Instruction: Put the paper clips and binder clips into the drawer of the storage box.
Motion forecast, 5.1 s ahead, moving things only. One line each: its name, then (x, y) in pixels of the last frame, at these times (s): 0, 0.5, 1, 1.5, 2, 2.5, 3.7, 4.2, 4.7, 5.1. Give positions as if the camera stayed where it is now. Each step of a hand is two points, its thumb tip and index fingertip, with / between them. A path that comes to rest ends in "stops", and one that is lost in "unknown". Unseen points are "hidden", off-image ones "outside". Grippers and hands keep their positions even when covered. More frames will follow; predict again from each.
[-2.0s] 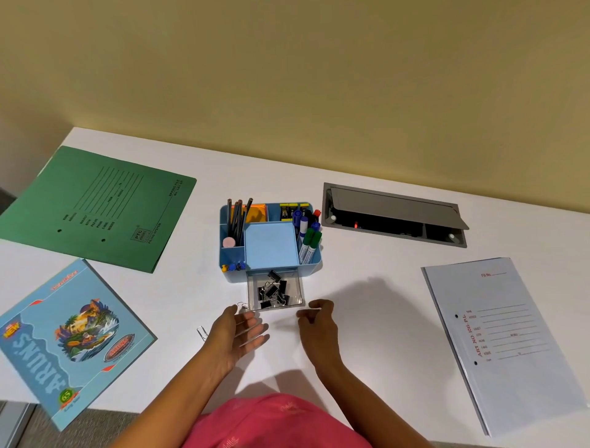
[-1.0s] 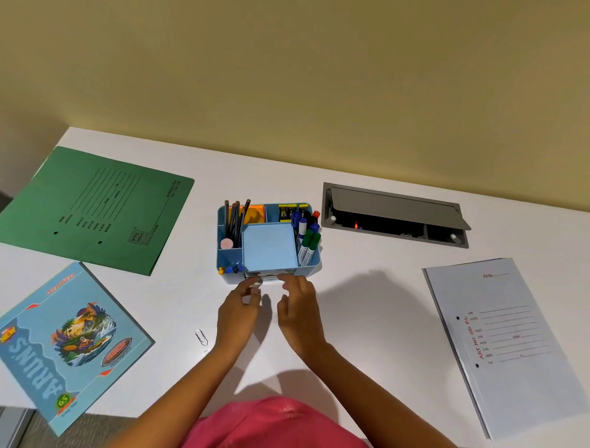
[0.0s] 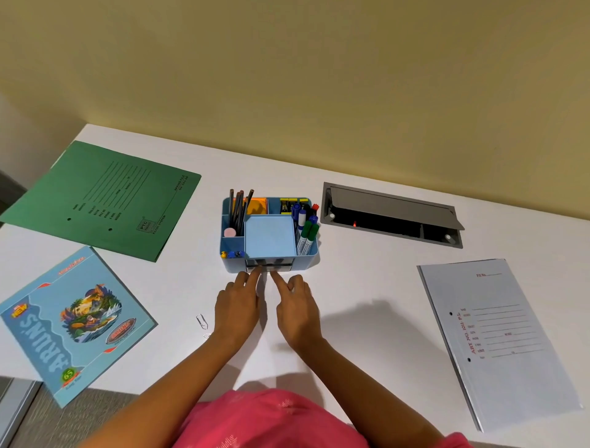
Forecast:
clear drawer for paper clips: (269, 268) (269, 277) (271, 284) stops
metal paper clip: hidden hidden (219, 324) (220, 325) (227, 314) (272, 284) (277, 293) stops
metal paper clip: (242, 299) (242, 299) (242, 299) (242, 299) (242, 299) (242, 299) hidden (234, 330) (269, 282) (265, 285)
left hand: (254, 300)/(257, 275) (247, 320)/(257, 295) (237, 341)/(236, 319) (191, 347)/(190, 340) (199, 340)/(200, 332) (194, 328)/(196, 322) (191, 329)/(195, 314) (194, 325)/(199, 311) (195, 324)/(205, 312) (196, 323)/(204, 312)
right hand: (281, 304)/(276, 272) (284, 321)/(277, 288) (277, 340)/(269, 323) (223, 324)/(229, 318) (236, 316)/(234, 320) (280, 286)/(275, 284) (238, 344)/(233, 338) (228, 364)/(236, 347) (272, 281)/(273, 282) (216, 340)/(219, 331)

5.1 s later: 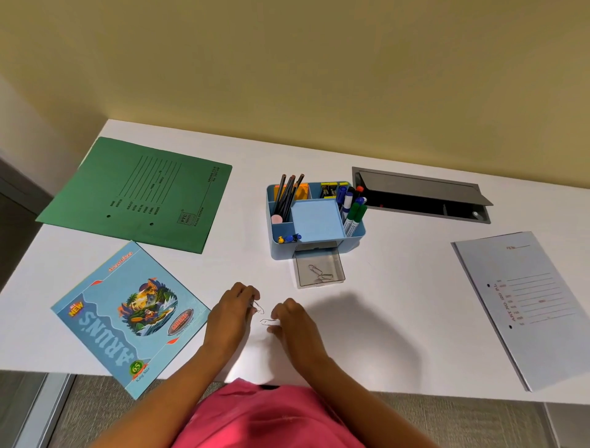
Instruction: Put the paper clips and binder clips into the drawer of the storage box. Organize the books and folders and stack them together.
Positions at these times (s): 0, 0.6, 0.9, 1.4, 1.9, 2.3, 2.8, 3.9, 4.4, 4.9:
blue desk organizer: (315, 220) (315, 220) (315, 220) (315, 220) (315, 220) (315, 220) (315, 220) (315, 218) (312, 211) (284, 161)
clear drawer for paper clips: (319, 268) (319, 268) (319, 268) (319, 268) (319, 268) (319, 268) (313, 261) (235, 168) stops
metal paper clip: (270, 321) (295, 288) (315, 267) (318, 275) (318, 275) (318, 275) hidden hidden hidden hidden
metal paper clip: (258, 308) (261, 309) (260, 308) (295, 282) (318, 268) hidden hidden hidden hidden hidden
left hand: (250, 311)/(257, 299) (249, 310)/(253, 309) (249, 306)/(253, 310) (287, 283)/(288, 283) (304, 266)/(308, 265) (286, 284)/(291, 292) (305, 274)/(307, 275) (269, 219)/(268, 225) (262, 225)/(264, 235) (236, 168)/(243, 173)
right hand: (273, 325)/(275, 316) (307, 291)/(304, 293) (331, 264)/(325, 270) (348, 297)/(343, 292) (359, 302)/(354, 299) (358, 294)/(350, 296) (344, 274)/(348, 263) (365, 222)/(362, 225) (357, 220)/(354, 230) (323, 176)/(321, 181)

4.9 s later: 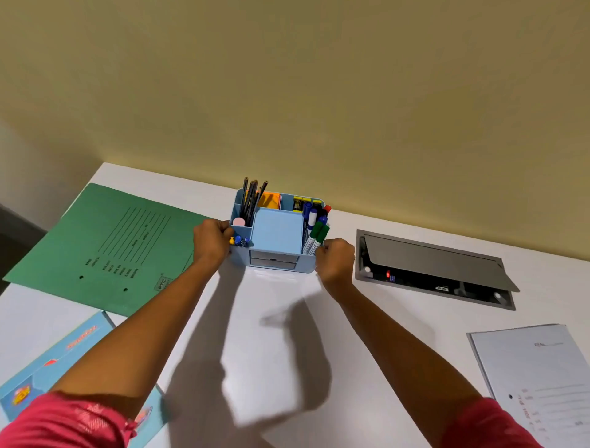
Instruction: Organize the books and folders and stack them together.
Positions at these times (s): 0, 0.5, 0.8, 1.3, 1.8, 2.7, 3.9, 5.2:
blue desk organizer: (277, 231) (243, 207) (228, 200) stops
blue illustrated notebook: (69, 374) (69, 374) (69, 374) (69, 374) (69, 374) (97, 400) (283, 277) (310, 250)
left hand: (224, 234)/(231, 240) (198, 208)/(198, 205) (184, 198)/(184, 197) (184, 191)/(185, 195) (164, 256)/(169, 255) outside (231, 301)/(232, 289) (291, 284)/(284, 263)
right hand: (321, 248)/(317, 255) (285, 222)/(282, 229) (270, 213)/(267, 221) (267, 211)/(266, 221) (251, 259)/(255, 263) (148, 406)/(164, 388) (305, 335)/(309, 339) (317, 304)/(327, 279)

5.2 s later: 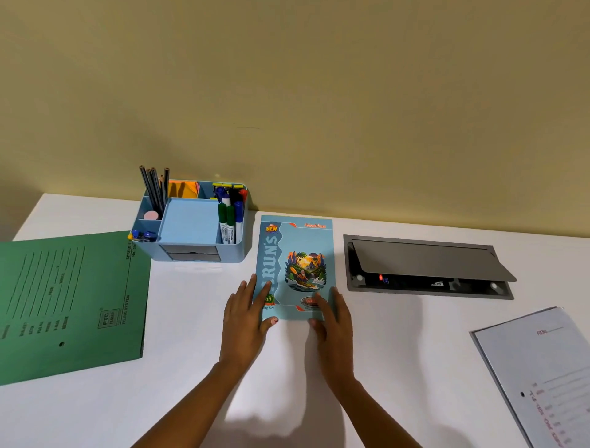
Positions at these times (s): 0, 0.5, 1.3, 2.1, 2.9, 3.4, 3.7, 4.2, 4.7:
green folder: (51, 300) (51, 300) (51, 300) (51, 300) (47, 299) (23, 387) (16, 439) (114, 355) (312, 355)
left hand: (279, 309)/(269, 284) (279, 307)/(266, 277) (141, 423)/(141, 387) outside outside outside outside outside (252, 428)/(258, 396)
right hand: (310, 324)/(317, 295) (311, 313)/(318, 285) (187, 365)/(183, 337) (132, 381)/(127, 355) (119, 349)/(104, 320) outside outside (191, 436)/(177, 429) (426, 445)/(415, 424)

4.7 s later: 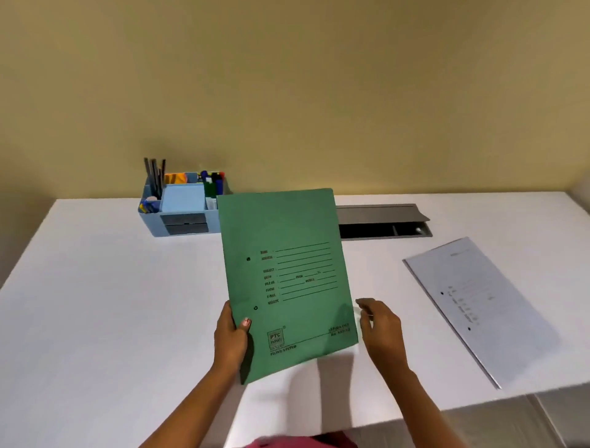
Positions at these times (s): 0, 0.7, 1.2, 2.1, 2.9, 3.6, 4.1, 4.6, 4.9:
green folder: (286, 280) (350, 302) (346, 306) (323, 302) (351, 374) (373, 199) (377, 232) (388, 242) (410, 223)
white folder with red print: (479, 305) (479, 305) (484, 302) (386, 289) (351, 301) (363, 255) (362, 277) (366, 287) (379, 281)
left hand: (245, 321)/(247, 299) (309, 317)/(309, 306) (306, 319)/(305, 311) (308, 299)/(320, 309) (313, 319)/(308, 307) (311, 266)/(297, 239) (313, 283)/(303, 259) (315, 290)/(305, 268) (319, 281)/(316, 261)
right hand: (366, 311)/(358, 301) (460, 328)/(465, 315) (458, 331)/(468, 311) (355, 278)/(354, 285) (403, 310)/(410, 302) (402, 277)/(424, 262) (397, 293)/(419, 278) (401, 305)/(419, 290) (410, 309)/(423, 302)

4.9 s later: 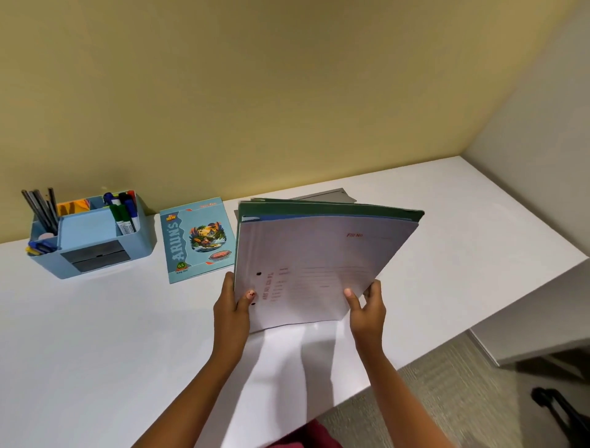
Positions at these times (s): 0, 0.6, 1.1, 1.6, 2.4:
green folder: (327, 209) (346, 128) (403, 131) (380, 167) (405, 247)
white folder with red print: (313, 270) (373, 202) (425, 192) (406, 206) (397, 204)
left hand: (252, 286)/(244, 266) (340, 233)/(331, 221) (399, 213)/(385, 202) (392, 237)/(377, 218) (387, 235)/(370, 219)
right hand: (346, 290)/(356, 280) (390, 268)/(394, 261) (433, 241)/(438, 231) (419, 238)/(420, 234) (411, 225)/(422, 244)

